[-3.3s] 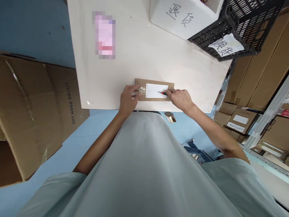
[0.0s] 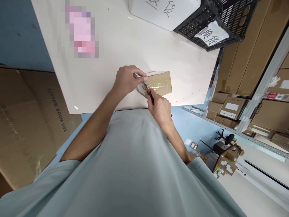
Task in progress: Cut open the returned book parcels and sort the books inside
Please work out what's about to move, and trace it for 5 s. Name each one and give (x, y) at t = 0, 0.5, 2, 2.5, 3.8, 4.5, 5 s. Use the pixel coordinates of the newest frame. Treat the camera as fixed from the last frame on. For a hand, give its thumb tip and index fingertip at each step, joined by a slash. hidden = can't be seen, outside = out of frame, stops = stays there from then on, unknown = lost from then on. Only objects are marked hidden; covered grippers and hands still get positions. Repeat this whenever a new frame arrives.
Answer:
red and black utility knife: (150, 95) (148, 93) (172, 93) (164, 86) (162, 93) (172, 91) (182, 83)
left hand: (147, 78)/(146, 78) (148, 78)/(146, 78) (165, 84)/(164, 81) (171, 85)/(169, 83) (167, 88)/(165, 86) (167, 88)/(165, 86) (135, 86)/(129, 81)
right hand: (151, 97)/(150, 90) (149, 97)/(150, 89) (179, 95)/(174, 91) (174, 87)/(168, 85) (172, 98)/(169, 92) (176, 92)/(174, 89) (174, 85)/(176, 78)

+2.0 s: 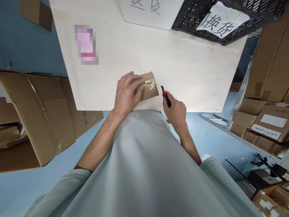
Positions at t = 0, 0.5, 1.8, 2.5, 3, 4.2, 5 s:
red and black utility knife: (166, 96) (157, 89) (154, 97) (170, 94) (181, 86) (179, 91) (179, 91)
left hand: (143, 86)/(145, 82) (154, 87)/(155, 85) (152, 91)/(154, 89) (152, 91)/(153, 89) (111, 87)/(110, 83) (130, 82)/(127, 87) (131, 97)/(130, 90)
right hand: (165, 99)/(163, 94) (160, 90)/(158, 87) (160, 102)/(159, 96) (170, 95)/(169, 92) (164, 87)/(168, 79) (166, 91)/(163, 86) (162, 72)/(164, 71)

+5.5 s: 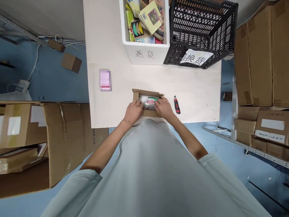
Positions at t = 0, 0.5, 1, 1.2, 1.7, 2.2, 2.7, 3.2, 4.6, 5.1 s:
green and pink product box: (150, 102) (150, 102) (151, 101) (151, 101) (150, 102) (156, 102) (151, 94) (140, 102) (142, 105) (147, 108)
left hand: (141, 108)/(143, 108) (131, 106)/(135, 105) (155, 107)/(157, 106) (155, 107)/(156, 103) (156, 107)/(158, 99) (152, 106)/(152, 98) (151, 91)/(143, 83) (132, 74)/(136, 66) (131, 85)/(143, 80) (130, 101)/(145, 88)
right hand: (155, 105)/(154, 104) (157, 113)/(159, 94) (157, 112)/(158, 95) (157, 112)/(158, 95) (157, 114)/(157, 96) (158, 111)/(164, 91) (148, 105)/(163, 88) (139, 115)/(149, 93) (145, 118)/(143, 101) (154, 118)/(149, 104)

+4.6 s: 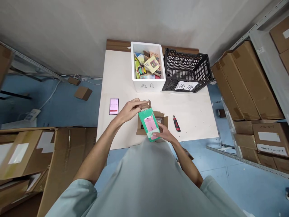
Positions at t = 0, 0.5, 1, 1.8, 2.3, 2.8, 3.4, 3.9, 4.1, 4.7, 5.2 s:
green and pink product box: (149, 123) (152, 126) (159, 127) (172, 116) stops
light blue thermos bottle: hidden hidden (145, 112) (143, 104) (147, 106) (145, 112) (145, 111) (144, 111) (144, 112) (144, 111) (148, 113)
left hand: (141, 108)/(149, 104) (140, 120)/(151, 110) (140, 110)/(143, 102) (136, 92)/(133, 89) (142, 92)/(139, 90) (137, 98)/(142, 93) (139, 98)/(139, 94) (128, 90)/(137, 95) (131, 93)/(138, 94) (138, 97)/(137, 94) (144, 98)/(142, 97)
right hand: (152, 134)/(149, 120) (158, 134)/(153, 122) (164, 133)/(159, 127) (169, 120)/(171, 114) (148, 121)/(156, 108) (157, 120)/(148, 122) (146, 128)/(154, 113) (151, 124)/(153, 117) (153, 121)/(150, 121) (144, 127)/(154, 112) (148, 126)/(156, 116)

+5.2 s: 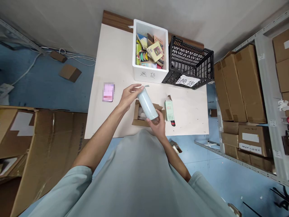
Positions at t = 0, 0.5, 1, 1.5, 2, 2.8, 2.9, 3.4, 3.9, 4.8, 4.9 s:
green and pink product box: (169, 110) (169, 110) (170, 110) (166, 113) (171, 114) (175, 119) (175, 119) (170, 121) (168, 122) (171, 115) (171, 115)
light blue thermos bottle: (148, 104) (159, 106) (164, 103) (164, 105) (165, 104) (170, 102) (172, 102) (173, 107) (170, 112) hidden hidden
left hand: (145, 87)/(142, 86) (161, 92)/(157, 93) (165, 93)/(159, 90) (164, 95)/(157, 93) (166, 95)/(158, 92) (171, 94)/(165, 91) (174, 97)/(166, 91) (176, 105)/(170, 97) (172, 113)/(168, 108) (174, 111)/(175, 110) (174, 111)/(175, 111)
right hand: (146, 118)/(154, 109) (167, 113)/(155, 116) (169, 104)/(169, 102) (162, 104)/(164, 99) (167, 108)/(167, 103) (176, 116)/(173, 117) (177, 115)/(175, 117) (176, 113)/(175, 116) (175, 116)/(173, 117) (180, 111)/(179, 106) (179, 110)/(178, 105)

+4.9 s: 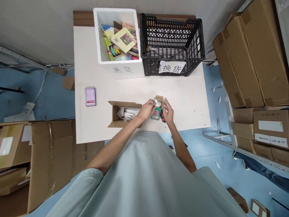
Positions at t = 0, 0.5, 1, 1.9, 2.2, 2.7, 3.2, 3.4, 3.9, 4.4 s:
green and pink product box: (157, 112) (158, 110) (158, 111) (158, 111) (167, 105) (159, 62) (151, 39) (151, 45) stops
left hand: (156, 107)/(159, 106) (156, 110)/(160, 109) (156, 110)/(157, 103) (153, 112)/(155, 105) (157, 116)/(155, 108) (155, 76)/(150, 70) (144, 45)/(145, 43) (124, 62)/(125, 60) (111, 115)/(113, 117) (115, 117)/(117, 115)
right hand: (162, 105)/(162, 99) (169, 95)/(164, 98) (160, 106)/(161, 105) (159, 112)/(161, 108) (171, 93)/(175, 89) (162, 74)/(165, 72) (153, 46)/(156, 46) (155, 64)/(157, 62) (141, 118)/(143, 117) (139, 119)/(143, 117)

